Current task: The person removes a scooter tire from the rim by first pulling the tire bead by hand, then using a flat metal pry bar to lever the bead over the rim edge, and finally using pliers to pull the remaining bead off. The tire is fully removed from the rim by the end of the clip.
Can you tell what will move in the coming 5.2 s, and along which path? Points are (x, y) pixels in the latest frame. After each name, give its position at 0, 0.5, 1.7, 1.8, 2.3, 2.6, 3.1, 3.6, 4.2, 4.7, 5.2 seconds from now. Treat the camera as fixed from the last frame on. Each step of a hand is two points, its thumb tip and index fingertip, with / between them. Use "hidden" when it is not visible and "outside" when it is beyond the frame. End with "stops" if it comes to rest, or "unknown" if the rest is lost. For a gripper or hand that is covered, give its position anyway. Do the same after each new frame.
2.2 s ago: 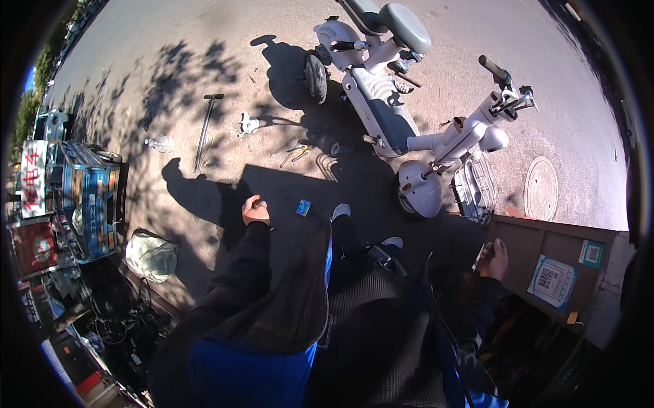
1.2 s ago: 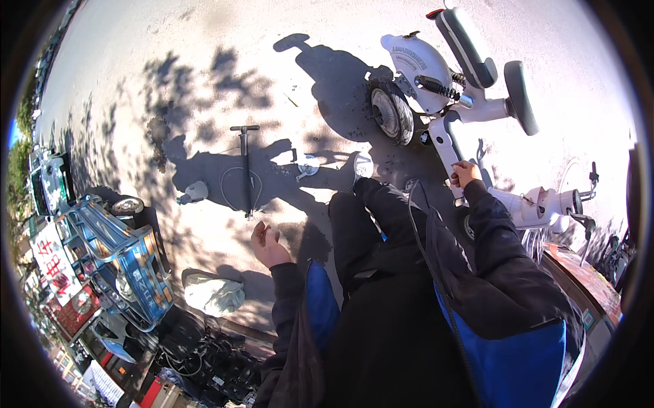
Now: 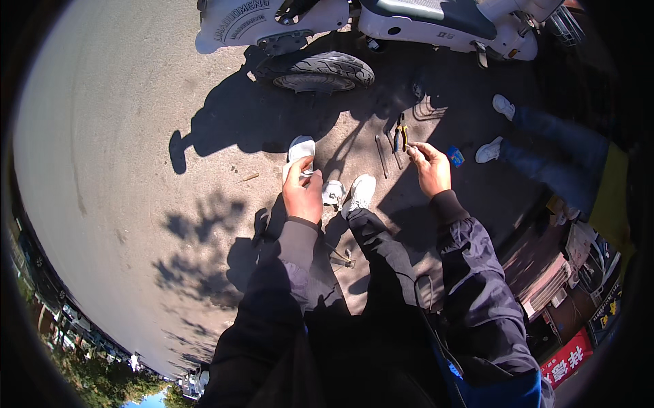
scooter wheel with black tire: (317, 73) (317, 73) (317, 106) (316, 106) (316, 107) (317, 108) (316, 105) (315, 90) (317, 102) (317, 103) (311, 102)
small metal valve tool: (410, 146) (348, 49) (359, 91) (359, 89) (346, 94) (343, 94) (339, 93) (338, 92) (337, 91) (335, 91) (324, 94)
left hand: (316, 172)/(310, 157) (321, 100)/(309, 69) (316, 130)/(329, 102) (316, 130)/(329, 102) (315, 129)/(329, 102) (315, 129)/(330, 102) (318, 124)/(329, 101) (326, 117)/(332, 98) (320, 122)/(330, 98) (320, 123)/(330, 99) (281, 104)/(311, 84)
right hand: (410, 148)/(407, 145) (353, 50)/(352, 51) (361, 91)/(357, 87) (362, 88)/(359, 87) (348, 97)/(345, 92) (346, 98)/(341, 91) (345, 95)/(338, 90) (346, 88)/(350, 87) (343, 97)/(342, 90) (342, 97)/(336, 92) (325, 97)/(322, 99)

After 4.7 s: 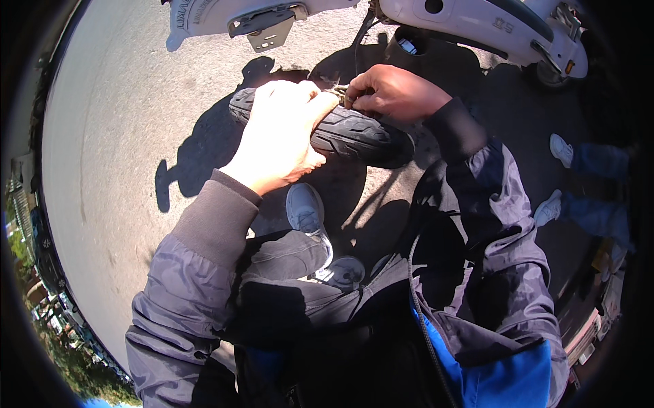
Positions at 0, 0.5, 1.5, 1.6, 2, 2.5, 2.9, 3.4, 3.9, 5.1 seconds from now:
scooter wheel with black tire: (323, 126) (316, 126) (292, 119) (292, 120) (292, 118) (292, 118) (292, 118) (293, 112) stops
small metal valve tool: (346, 99) (327, 101) (309, 105) (311, 107) (305, 104) (305, 102) (303, 101) (304, 101) (296, 100) (297, 91)
left hand: (316, 148)/(332, 101) (254, 113)/(299, 76) (269, 96)/(254, 55) (269, 97)/(255, 56) (269, 95)/(258, 57) (271, 94)/(259, 57) (270, 95)/(258, 59) (265, 95)/(257, 58) (265, 95)/(256, 60) (268, 90)/(259, 56)
right hand: (358, 108)/(350, 104) (327, 103)/(326, 113) (301, 103)/(311, 108) (303, 106)/(307, 110) (304, 106)/(305, 110) (301, 103)/(305, 103) (296, 100)/(301, 113) (301, 96)/(299, 103) (299, 102)/(294, 102) (305, 90)/(296, 92)

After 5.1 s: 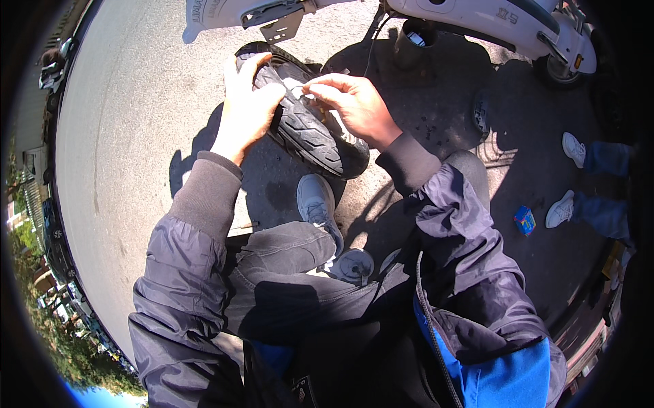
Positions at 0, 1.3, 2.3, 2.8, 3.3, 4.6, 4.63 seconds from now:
small metal valve tool: (305, 91) (314, 86) (310, 85) (307, 86) (310, 85) (427, 69) (437, 77)
left hand: (277, 90)/(268, 57) (282, 87)/(269, 54) (289, 82)/(271, 53) (291, 82)/(272, 51) (292, 80)/(273, 50) (284, 88)/(269, 57) (281, 88)/(269, 57)
right hand: (312, 89)/(304, 91) (317, 85)/(309, 83) (319, 82)/(310, 80) (315, 86)/(311, 86) (317, 82)/(311, 85) (421, 76)/(422, 60) (432, 86)/(431, 70)

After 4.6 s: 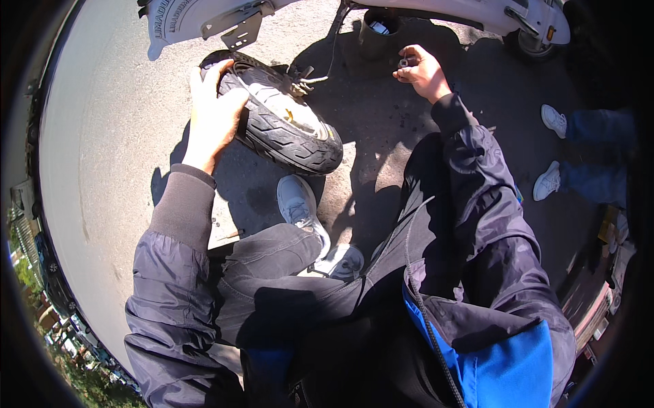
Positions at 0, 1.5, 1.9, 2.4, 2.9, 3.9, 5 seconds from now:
scooter wheel with black tire: (276, 114) (281, 98) (278, 84) (282, 84) (279, 98) (292, 127) (294, 130)
left hand: (245, 92)/(231, 63) (286, 119)/(268, 64) (283, 94)/(271, 65) (273, 93)/(265, 68) (275, 102)/(269, 85) (268, 159)/(267, 132) (271, 168)/(262, 135)
right hand: (399, 72)/(398, 56) (346, 120)/(338, 71) (325, 96)/(325, 58) (319, 94)/(320, 65) (322, 102)/(323, 73) (349, 158)/(343, 120) (352, 158)/(358, 127)

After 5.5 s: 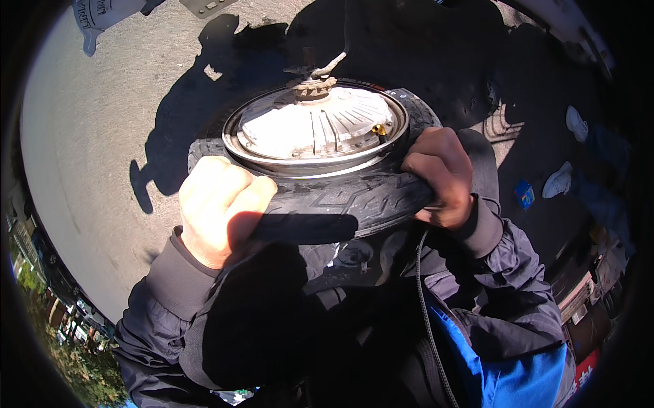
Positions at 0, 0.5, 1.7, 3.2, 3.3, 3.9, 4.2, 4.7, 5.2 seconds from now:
scooter wheel with black tire: (315, 155) (318, 156) (308, 80) (275, 91) (271, 91) (313, 73) (353, 83) (399, 97) (395, 85)
left hand: (272, 215)/(271, 184) (260, 202)/(266, 181) (259, 98)/(245, 49) (228, 104)/(214, 43) (217, 114)/(206, 49) (207, 101)/(210, 58) (288, 86)/(310, 24) (320, 85)/(343, 37) (287, 108)/(297, 39)
right hand: (393, 213)/(403, 159) (389, 200)/(398, 161) (356, 90)/(379, 38) (357, 91)/(345, 57) (355, 88)/(342, 54) (417, 100)/(411, 32) (416, 102)/(415, 31) (453, 126)/(459, 82) (470, 124)/(474, 77)

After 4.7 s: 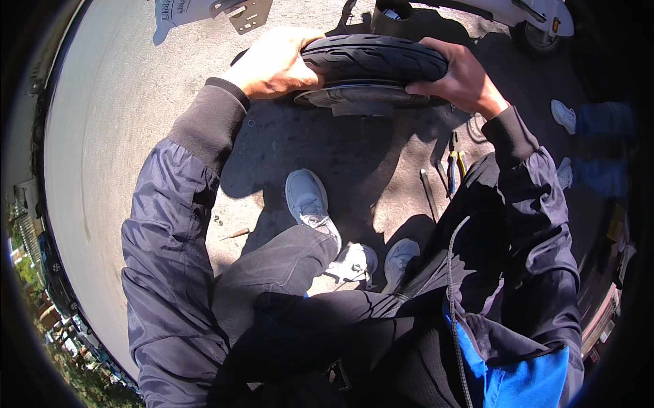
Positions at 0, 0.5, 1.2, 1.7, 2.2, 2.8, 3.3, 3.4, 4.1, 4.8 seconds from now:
scooter wheel with black tire: (366, 74) (364, 70) (363, 70) (314, 69) (288, 75) (331, 94) (328, 86) (327, 85) (322, 82) (340, 110)
left hand: (311, 69)/(325, 41) (291, 95)/(299, 51) (285, 84)/(295, 58) (282, 80)/(275, 32) (236, 97)/(227, 59) (289, 117)/(290, 70) (282, 111)/(276, 58) (283, 113)/(277, 57) (280, 95)/(269, 45) (263, 133)/(263, 105)
right hand: (412, 89)/(409, 58) (426, 87)/(420, 54) (431, 92)/(421, 56) (356, 82)/(348, 13) (361, 89)/(358, 61) (371, 113)/(348, 43) (379, 89)/(382, 57) (373, 87)/(378, 56) (395, 97)/(386, 61) (425, 129)/(418, 96)

